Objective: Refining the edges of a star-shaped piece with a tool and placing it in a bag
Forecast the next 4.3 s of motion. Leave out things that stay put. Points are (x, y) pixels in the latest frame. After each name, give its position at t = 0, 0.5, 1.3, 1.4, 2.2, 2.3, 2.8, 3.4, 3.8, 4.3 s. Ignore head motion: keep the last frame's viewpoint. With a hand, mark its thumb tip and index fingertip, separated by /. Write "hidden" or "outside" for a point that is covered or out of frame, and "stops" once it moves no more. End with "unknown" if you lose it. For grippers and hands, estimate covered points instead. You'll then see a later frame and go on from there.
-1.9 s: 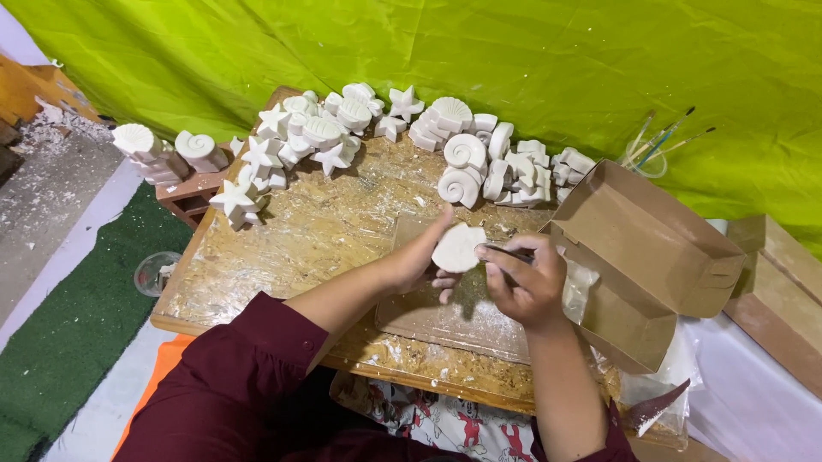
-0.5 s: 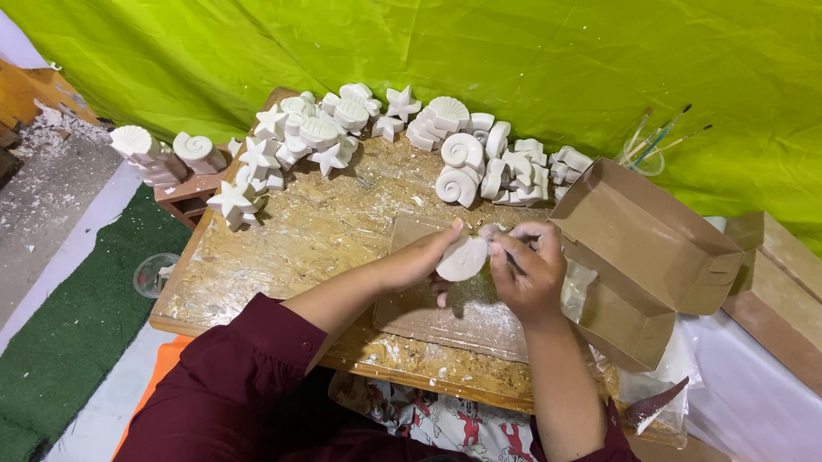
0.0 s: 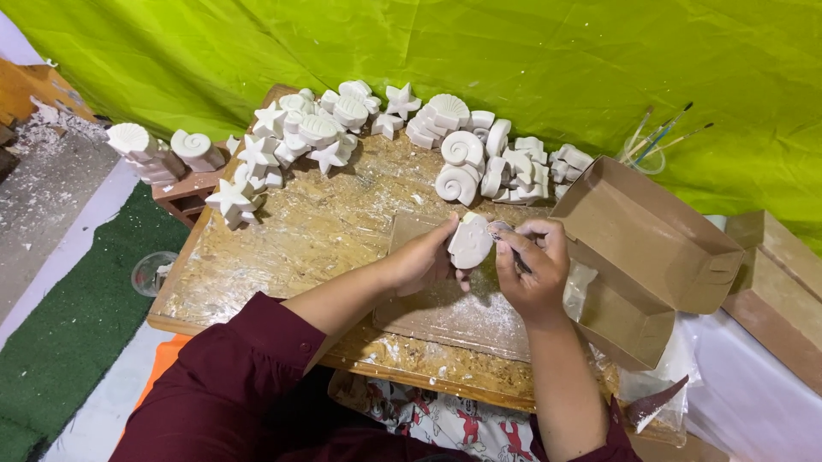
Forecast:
thin dark carving tool: (515, 254) (493, 256) (486, 263) (487, 262) (481, 267) (482, 265) (500, 253) stops
left hand: (454, 207)/(484, 240) (459, 214)/(488, 245) (462, 225)/(486, 253) (461, 230)/(488, 239) (463, 233)/(489, 233) (463, 234)/(489, 238) (462, 229)/(493, 233) (459, 228)/(486, 226) (452, 219)/(472, 211) (444, 217)/(464, 207)
right hand: (505, 240)/(502, 234) (473, 263)/(469, 254) (467, 271)/(465, 264) (468, 272)/(465, 266) (462, 276)/(461, 271) (464, 273)/(461, 267) (480, 259)/(478, 255) (492, 250)/(489, 249) (488, 261)/(482, 254) (486, 256)/(481, 251)

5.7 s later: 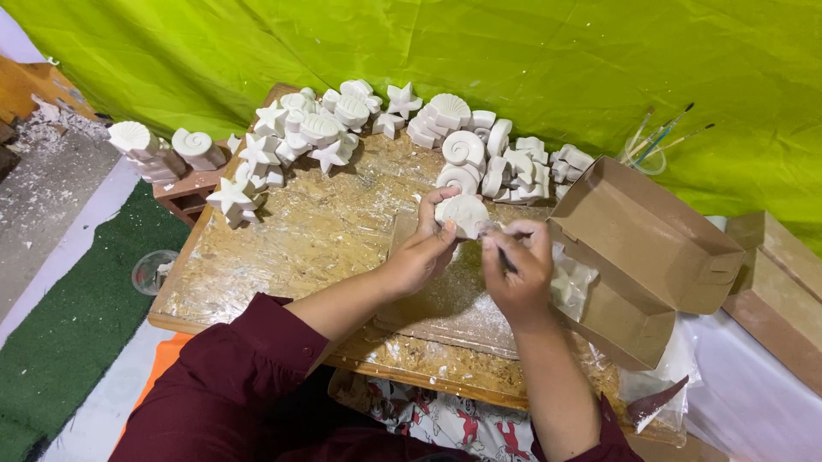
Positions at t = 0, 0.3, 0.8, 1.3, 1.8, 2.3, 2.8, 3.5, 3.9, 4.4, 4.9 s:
white plaster scallop shell: (462, 216) (463, 216) (464, 217) (461, 217) (461, 221) (459, 233) (455, 254) (450, 250) (453, 258) stops
thin dark carving tool: (505, 255) (507, 256) (511, 252) (515, 248) (524, 247) (517, 255) (502, 248) (486, 258) (496, 244) (498, 246) (491, 251)
left hand: (453, 228)/(457, 198) (450, 225)/(456, 198) (448, 223)/(453, 196) (443, 218)/(454, 197) (470, 245)/(455, 193) (466, 235)/(471, 207) (452, 209)/(482, 229) (420, 202)/(469, 231) (426, 212)/(475, 235) (417, 212)/(467, 243) (419, 218)/(469, 250)
right hand: (488, 242)/(484, 240) (494, 243)/(488, 236) (497, 237)/(496, 233) (504, 232)/(501, 230) (513, 230)/(512, 226) (504, 243)/(501, 239) (483, 257)/(482, 251) (470, 265)/(466, 260) (482, 254)/(476, 245) (481, 252)/(478, 244) (474, 259)/(473, 251)

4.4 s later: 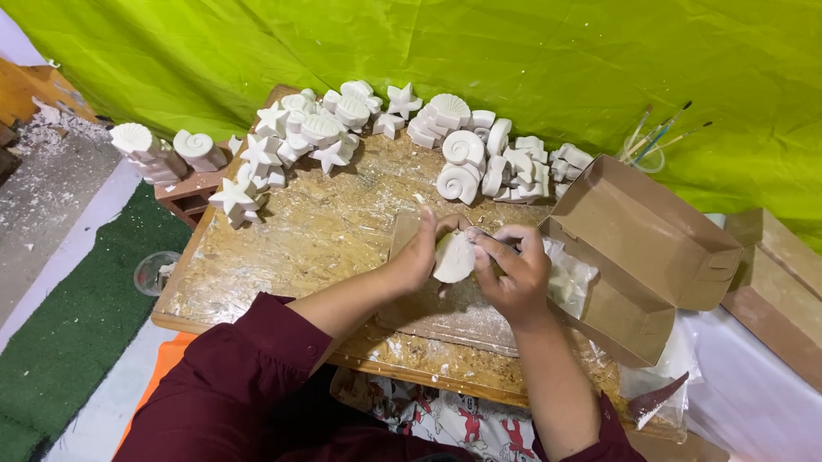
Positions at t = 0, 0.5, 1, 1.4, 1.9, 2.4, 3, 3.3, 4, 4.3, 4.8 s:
white plaster scallop shell: (453, 257) (451, 260) (454, 256) (456, 259) (457, 257) (460, 256) (462, 249) (456, 238) (464, 250) (461, 237) (462, 224)
thin dark carving tool: (498, 244) (492, 248) (492, 248) (487, 251) (490, 248) (492, 249) (497, 253) (470, 258) (496, 255) (510, 253) (516, 253)
left hand: (418, 210)/(467, 241) (420, 216)/(470, 247) (414, 206)/(472, 234) (428, 210)/(479, 233) (430, 210)/(477, 231) (423, 213)/(478, 230) (421, 207)/(474, 225) (417, 206)/(468, 221) (438, 209)/(475, 227) (444, 212)/(466, 211) (446, 205)/(465, 196)
right hand: (481, 250)/(478, 242) (475, 256)/(473, 249) (475, 255)/(472, 251) (469, 254)/(465, 254) (473, 250)/(468, 247) (475, 253)/(469, 250) (483, 243)/(479, 238) (458, 264)/(456, 260) (482, 241)/(477, 240) (498, 239)/(496, 236) (504, 239)/(504, 236)

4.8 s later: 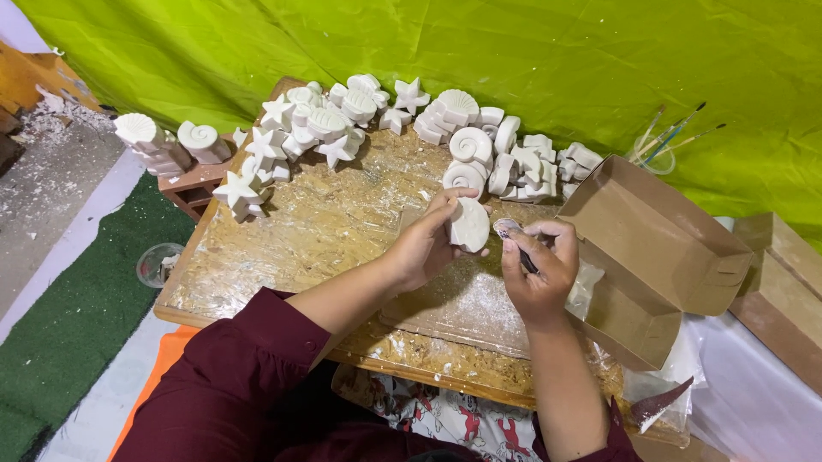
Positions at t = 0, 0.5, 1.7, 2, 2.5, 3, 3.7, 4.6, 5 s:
white plaster scallop shell: (469, 223) (457, 221) (454, 236) (453, 237) (454, 240) (451, 236) (452, 252) stops
thin dark carving tool: (523, 254) (483, 248) (477, 255) (497, 253) (488, 254) (482, 262) (474, 267) (487, 251) (491, 246)
left hand: (453, 203)/(473, 195) (441, 195)/(465, 191) (445, 201)/(456, 208) (435, 188)/(465, 212) (424, 188)/(465, 211) (414, 187)/(461, 208) (417, 202)/(462, 227) (414, 190)/(454, 219) (419, 190)/(457, 224)
right hand: (511, 240)/(511, 237) (465, 256)/(465, 251) (458, 265)/(455, 258) (482, 243)/(481, 237) (475, 245)/(471, 244) (468, 254)/(462, 252) (457, 255)/(454, 252) (469, 253)/(468, 252) (474, 254)/(475, 250)

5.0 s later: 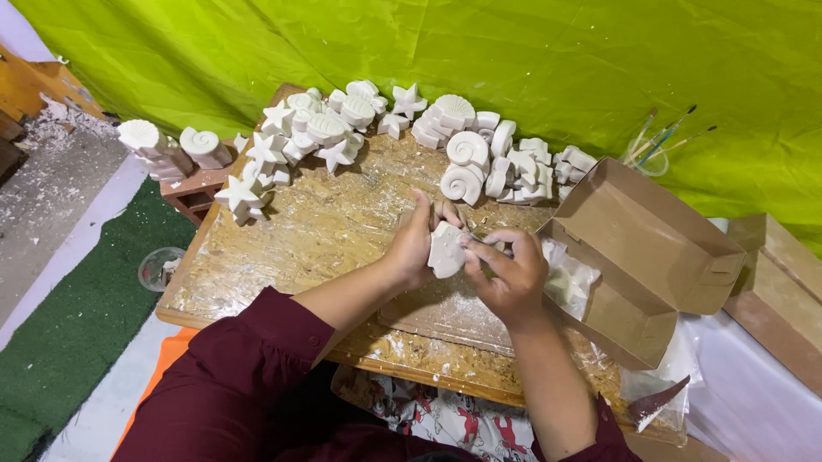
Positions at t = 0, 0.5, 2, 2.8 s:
thin dark carving tool: (488, 246) (486, 249) (471, 257) (450, 267)
left hand: (416, 192)/(455, 225) (428, 196)/(461, 231) (411, 192)/(467, 213) (406, 187)/(459, 205)
right hand: (471, 255)/(472, 251) (470, 254)/(467, 250) (449, 261)/(448, 256) (437, 279)/(437, 273)

